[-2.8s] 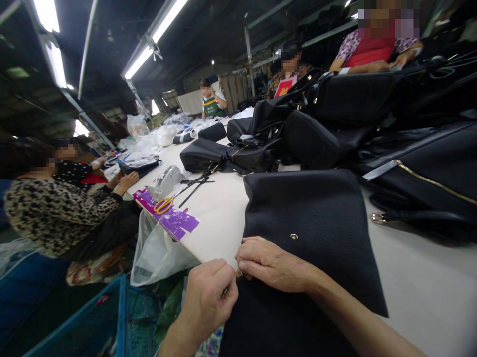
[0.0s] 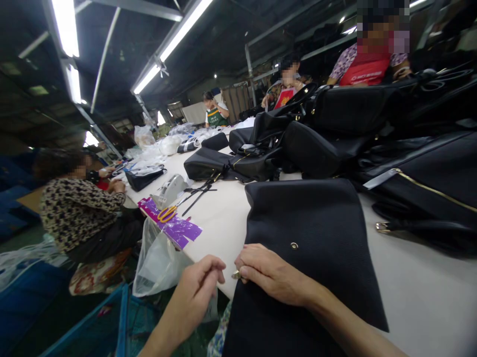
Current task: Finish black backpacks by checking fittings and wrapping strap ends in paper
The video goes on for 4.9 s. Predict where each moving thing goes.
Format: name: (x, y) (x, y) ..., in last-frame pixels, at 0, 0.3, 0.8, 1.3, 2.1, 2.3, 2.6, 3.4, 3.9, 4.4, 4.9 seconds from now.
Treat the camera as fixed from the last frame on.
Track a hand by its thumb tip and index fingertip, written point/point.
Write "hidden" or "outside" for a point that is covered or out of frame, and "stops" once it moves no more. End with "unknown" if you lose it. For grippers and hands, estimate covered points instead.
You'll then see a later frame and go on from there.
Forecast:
black backpack with gold clasp: (306, 268) (301, 261) (296, 256) (298, 259) (300, 263) (301, 265) (300, 263) (299, 261) (301, 262) (300, 263) (301, 266)
left hand: (221, 268)/(227, 275) (226, 269)/(234, 290) (226, 277)/(227, 300) (223, 278)/(229, 283) (226, 281)/(232, 290) (231, 278)/(233, 284) (209, 268)/(215, 272) (223, 278)/(225, 293) (223, 279)/(229, 292) (223, 285)/(230, 296) (224, 279)/(230, 289)
right hand: (239, 267)/(245, 284) (234, 277)/(236, 287) (234, 278)/(232, 286) (236, 279)/(236, 289) (235, 284)/(242, 294) (235, 287)/(239, 293) (233, 282)/(236, 288) (232, 278)/(234, 287) (233, 275)/(234, 284) (236, 274)/(236, 284) (238, 275)/(236, 285)

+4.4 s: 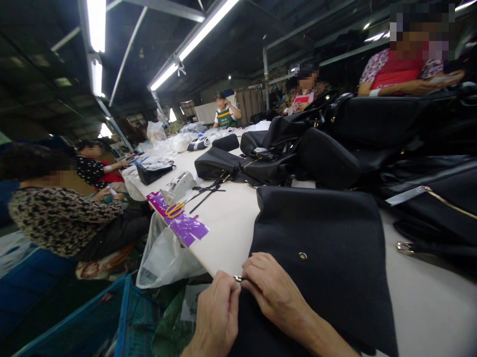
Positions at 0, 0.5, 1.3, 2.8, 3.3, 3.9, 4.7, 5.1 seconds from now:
left hand: (232, 287)/(238, 299) (233, 281)/(238, 292) (235, 291)/(241, 302) (250, 297)/(240, 305) (212, 286)/(218, 291) (239, 284)/(235, 307) (237, 284)/(237, 299) (232, 274)/(237, 282)

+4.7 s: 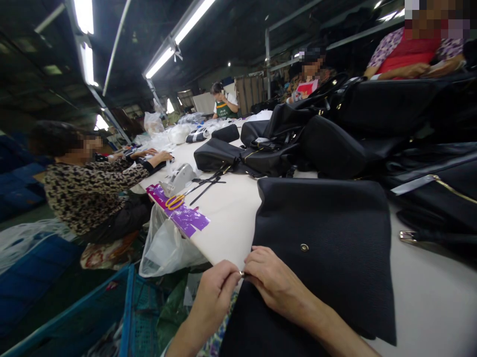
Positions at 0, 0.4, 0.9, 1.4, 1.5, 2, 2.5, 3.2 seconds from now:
left hand: (238, 274)/(238, 288) (233, 264)/(238, 272) (222, 258)/(222, 276) (228, 274)/(229, 281) (231, 270)/(236, 286) (241, 280)/(245, 295) (248, 279)/(244, 291) (238, 261)/(244, 293)
right hand: (248, 271)/(244, 283) (247, 271)/(248, 281) (246, 273)/(244, 281) (245, 272)/(247, 286) (245, 274)/(246, 287) (251, 274)/(240, 274) (248, 274)/(245, 284) (246, 276)/(244, 285)

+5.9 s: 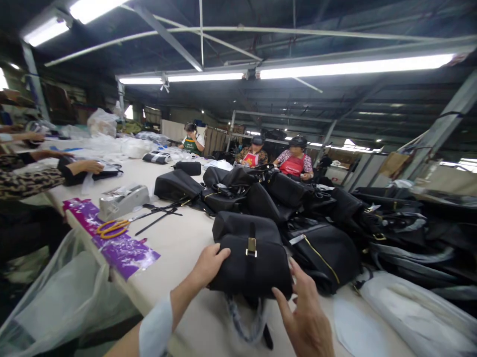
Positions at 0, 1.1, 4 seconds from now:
black backpack with gold clasp: (250, 260) (240, 248) hidden
left hand: (234, 252)/(229, 261) (218, 200)/(218, 208) unknown
right hand: (280, 294)/(288, 267) (274, 254)/(268, 233) outside

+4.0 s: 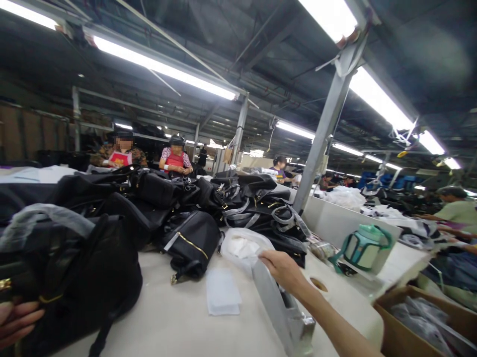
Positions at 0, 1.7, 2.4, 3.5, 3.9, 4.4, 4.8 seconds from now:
black backpack with gold clasp: hidden (52, 293) (57, 298) (57, 310) stops
small white wrapping paper sheet: (222, 291) (222, 291) (31, 347) outside (24, 344) (24, 347) (24, 353)
right hand: (262, 258)/(258, 260) (228, 256)/(232, 260) outside outside outside outside outside/(1, 356)

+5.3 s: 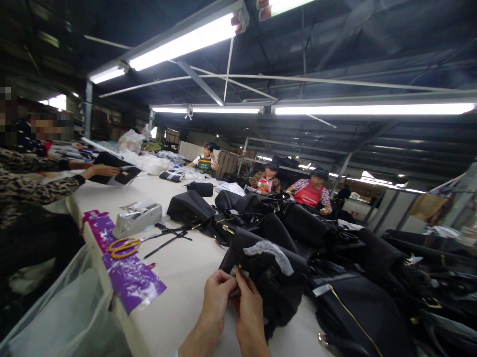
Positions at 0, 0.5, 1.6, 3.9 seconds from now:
small white wrapping paper sheet: (234, 276) (240, 281) (236, 280) (233, 293)
left hand: (240, 278)/(231, 283) (239, 281)/(235, 279) (238, 283)/(232, 287) (233, 300)/(235, 309)
right hand: (234, 269)/(234, 269) (245, 275)/(238, 280) (237, 276)/(234, 277) (239, 278)/(236, 285)

